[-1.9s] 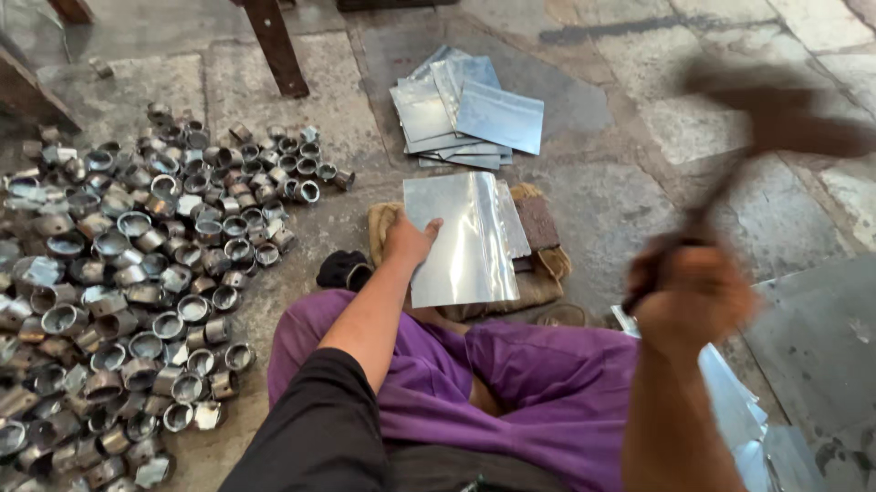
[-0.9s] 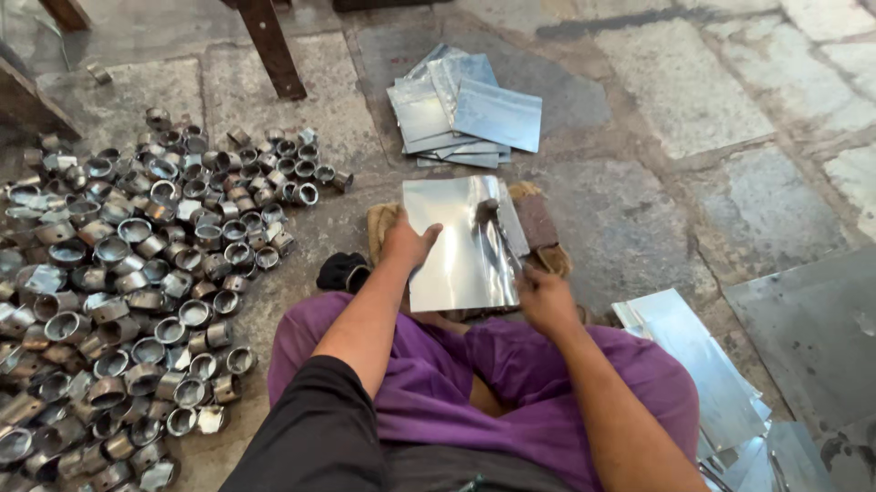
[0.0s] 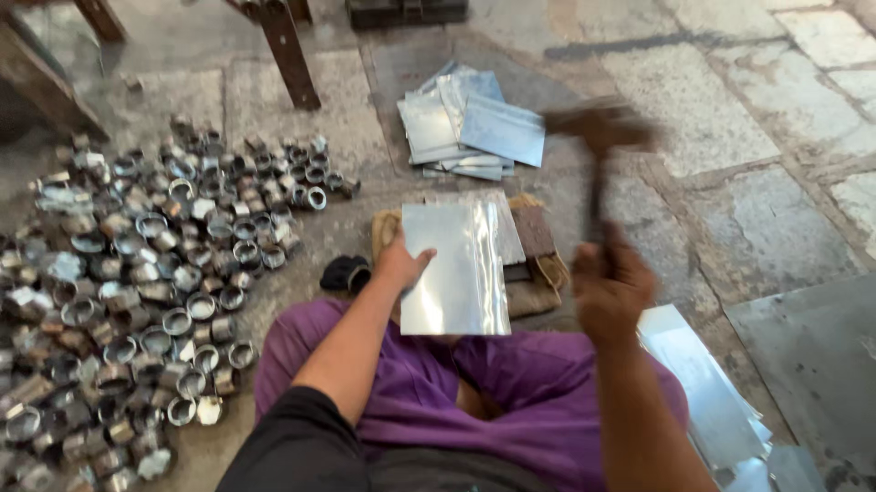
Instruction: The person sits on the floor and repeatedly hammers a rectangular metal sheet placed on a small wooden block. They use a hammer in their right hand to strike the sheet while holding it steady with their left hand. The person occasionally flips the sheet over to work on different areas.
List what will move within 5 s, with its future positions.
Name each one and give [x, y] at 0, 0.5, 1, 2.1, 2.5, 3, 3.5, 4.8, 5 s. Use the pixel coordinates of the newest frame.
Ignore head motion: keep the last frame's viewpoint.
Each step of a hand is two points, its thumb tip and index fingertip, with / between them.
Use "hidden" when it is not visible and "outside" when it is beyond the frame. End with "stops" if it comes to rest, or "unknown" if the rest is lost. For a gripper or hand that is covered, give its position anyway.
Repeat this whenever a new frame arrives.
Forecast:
ball-peen hammer: [598, 171] [517, 220] [534, 221] [497, 220] [587, 169] [498, 238] [521, 244] [512, 262] [503, 275]
rectangular shiny metal sheet: [453, 269] [461, 269] [464, 269] [462, 269] [455, 254] [451, 227] [456, 226] [450, 212] [456, 213]
left hand: [434, 251]/[397, 220] [440, 251]/[398, 222] [443, 252]/[394, 220] [437, 251]/[394, 223] [417, 233]/[408, 240] [420, 215]/[404, 219] [422, 210]/[410, 218] [422, 202]/[407, 210] [425, 204]/[408, 210]
right hand: [585, 246]/[587, 230] [527, 260]/[537, 248] [540, 251]/[550, 232] [513, 249]/[520, 238] [573, 241]/[587, 216] [521, 279]/[530, 257] [542, 294]/[550, 273] [524, 317]/[534, 299] [520, 320]/[528, 311]

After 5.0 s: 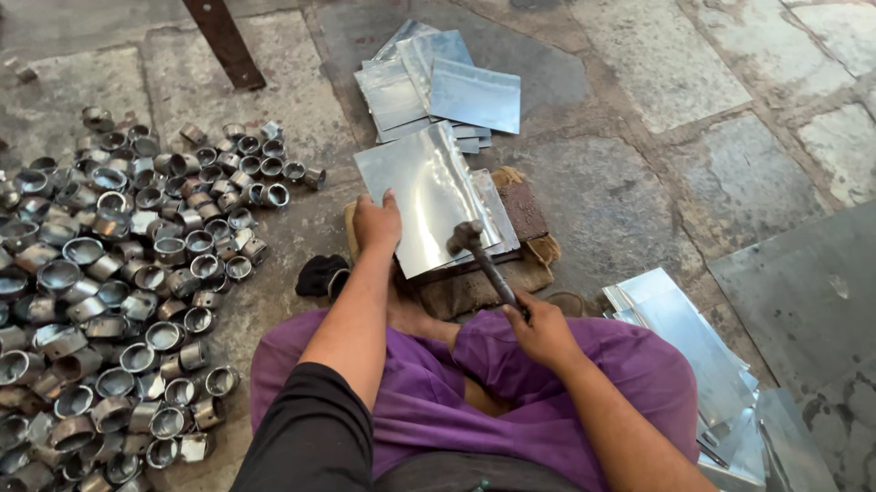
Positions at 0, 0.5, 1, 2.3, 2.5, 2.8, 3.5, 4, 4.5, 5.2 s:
ball-peen hammer: [483, 262] [548, 261] [730, 274] [552, 191] [704, 240] [502, 227] [534, 192] [492, 229] [540, 222] [487, 229]
rectangular shiny metal sheet: [426, 198] [418, 207] [402, 205] [411, 208] [417, 215] [416, 219] [419, 224] [418, 227] [422, 234] [421, 241]
left hand: [390, 192]/[373, 199] [388, 211]/[377, 208] [385, 205]/[352, 205] [393, 206]/[359, 201] [398, 212]/[362, 206] [398, 214]/[360, 206] [401, 219]/[356, 204] [399, 223]/[362, 212] [400, 228]/[367, 220] [401, 234]/[368, 225]
right hand: [506, 308]/[512, 297] [533, 299]/[537, 304] [630, 297]/[654, 284] [555, 273]/[562, 250] [610, 295]/[610, 259] [521, 283]/[522, 276] [545, 261]/[541, 257] [514, 267]/[521, 258] [537, 269]/[538, 252] [511, 259]/[516, 250]

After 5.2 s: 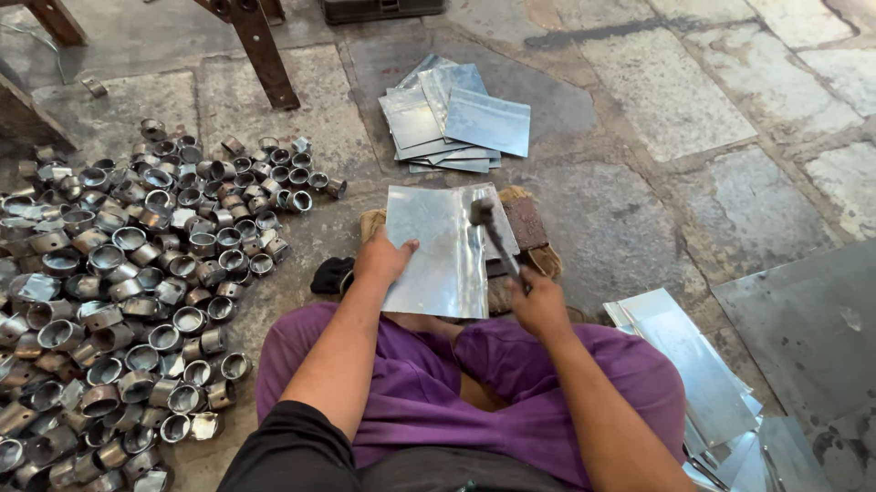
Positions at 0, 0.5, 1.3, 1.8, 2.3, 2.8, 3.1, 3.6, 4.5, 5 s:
ball-peen hammer: [495, 239] [631, 211] [505, 209] [530, 224] [598, 197] [562, 217] [559, 231] [489, 245] [534, 237] [609, 259]
rectangular shiny metal sheet: [435, 251] [436, 256] [433, 258] [421, 262] [450, 234] [430, 237] [427, 220] [430, 212] [440, 240] [440, 252]
left hand: [417, 244]/[387, 235] [416, 246]/[387, 238] [411, 249]/[381, 234] [389, 239]/[382, 244] [395, 234]/[404, 220] [397, 245]/[392, 253] [409, 229]/[384, 237] [415, 227]/[388, 234] [421, 251]/[390, 249] [419, 253]/[382, 243]
right hand: [517, 268]/[522, 260] [592, 253]/[588, 235] [509, 256]/[518, 253] [525, 259]/[532, 261] [578, 243]/[573, 248] [549, 252]/[558, 237] [553, 265]/[573, 236] [498, 276]/[505, 250] [518, 262]/[535, 238] [562, 280]/[572, 263]

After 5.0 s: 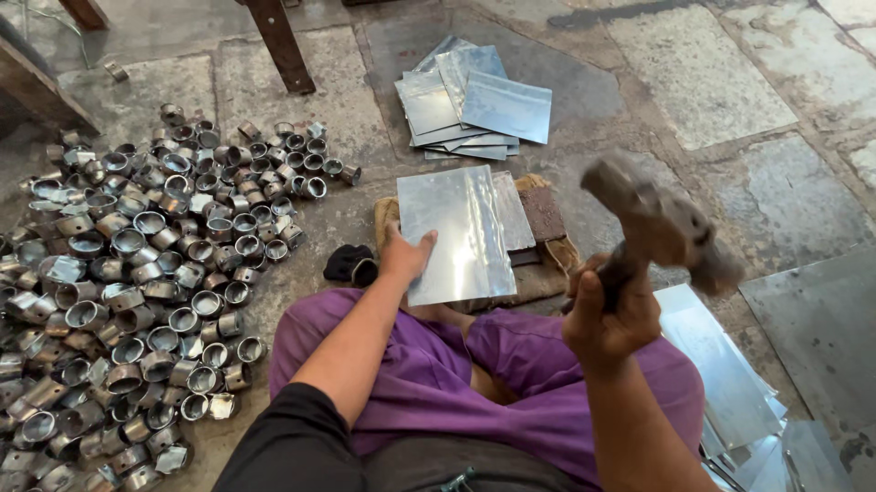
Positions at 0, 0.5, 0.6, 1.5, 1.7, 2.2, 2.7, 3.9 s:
ball-peen hammer: [637, 250] [613, 186] [638, 215] [535, 187] [504, 203] [502, 196] [527, 218] [500, 239]
rectangular shiny metal sheet: [456, 235] [455, 245] [459, 249] [457, 257] [457, 255] [456, 257] [433, 242] [425, 193]
left hand: [434, 235]/[397, 224] [435, 242]/[393, 213] [437, 244]/[396, 215] [435, 251]/[397, 222] [434, 252]/[396, 224] [431, 253]/[401, 226] [401, 228]/[386, 228] [399, 187]/[380, 185]
right hand: [583, 270]/[595, 253] [573, 240]/[598, 213] [578, 243]/[602, 220] [530, 229]/[541, 206] [513, 228]/[518, 205] [510, 226]/[518, 205] [527, 251]/[536, 241] [519, 261]/[526, 239]

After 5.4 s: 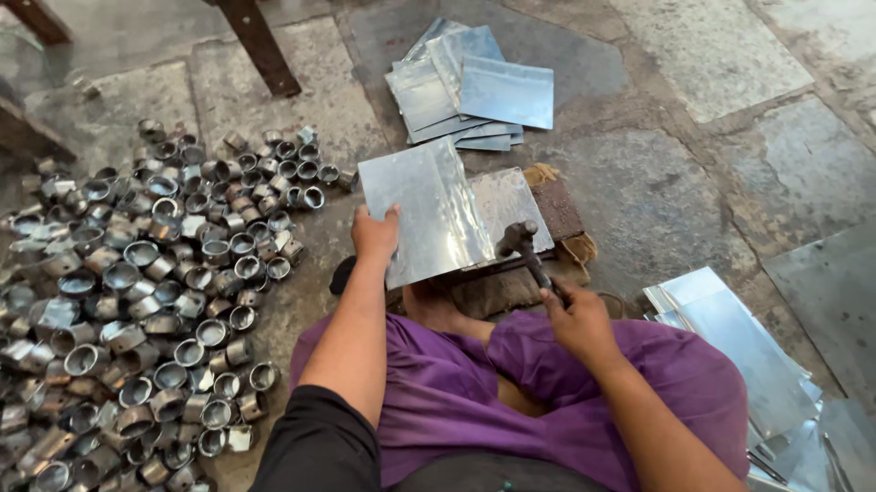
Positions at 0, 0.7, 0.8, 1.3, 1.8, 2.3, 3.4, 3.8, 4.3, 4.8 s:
ball-peen hammer: [531, 260] [531, 250] [570, 215] [521, 259] [695, 301] [835, 298] [629, 203] [520, 263] [778, 334] [824, 276]
rectangular shiny metal sheet: [424, 212] [434, 213] [433, 212] [438, 215] [440, 218] [441, 222] [442, 223] [446, 224] stops
left hand: [396, 206]/[378, 208] [407, 205]/[386, 192] [406, 205]/[386, 192] [410, 207]/[388, 195] [412, 209]/[383, 195] [414, 210]/[394, 199] [415, 210]/[392, 197] stops
right hand: [544, 292]/[547, 285] [543, 283]/[547, 274] [573, 271]/[581, 260] [541, 283]/[545, 262] [615, 301]/[628, 270] [740, 305]/[737, 270] [630, 268]/[640, 231] [548, 289]/[548, 277] [667, 312]/[653, 291] [760, 306]/[751, 259]

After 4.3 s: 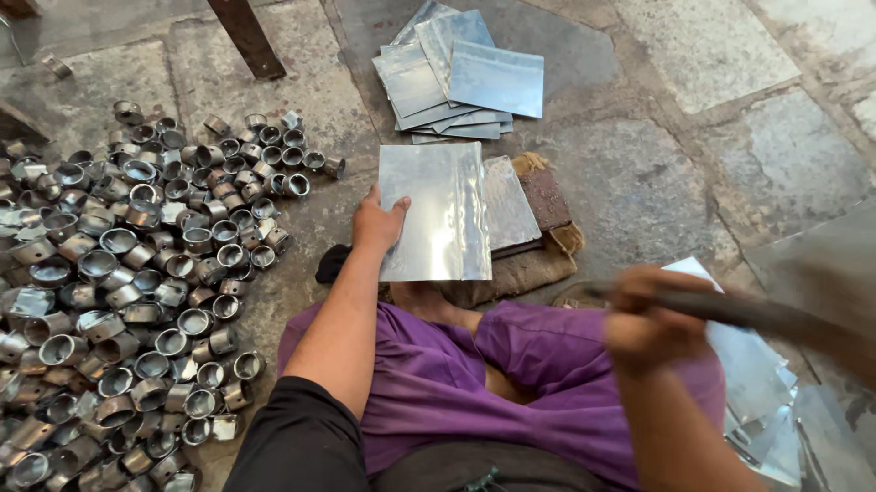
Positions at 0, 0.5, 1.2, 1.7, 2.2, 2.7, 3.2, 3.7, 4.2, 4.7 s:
ball-peen hammer: [753, 314] [797, 256] [779, 315] [805, 178] [570, 187] [535, 225] [562, 242] [799, 306] [785, 184] [611, 169]
left hand: [406, 199]/[376, 183] [405, 200]/[376, 185] [409, 201]/[378, 185] [408, 202]/[378, 183] [410, 202]/[382, 183] [412, 204]/[384, 184] stops
right hand: [648, 295]/[634, 274] [735, 287]/[728, 242] [707, 312]/[724, 273] [692, 248]/[714, 216] [594, 248]/[594, 224] [550, 264]/[559, 247] [563, 273]/[570, 252] [714, 299]/[711, 263] [679, 269]/[688, 226] [614, 240]/[617, 224]

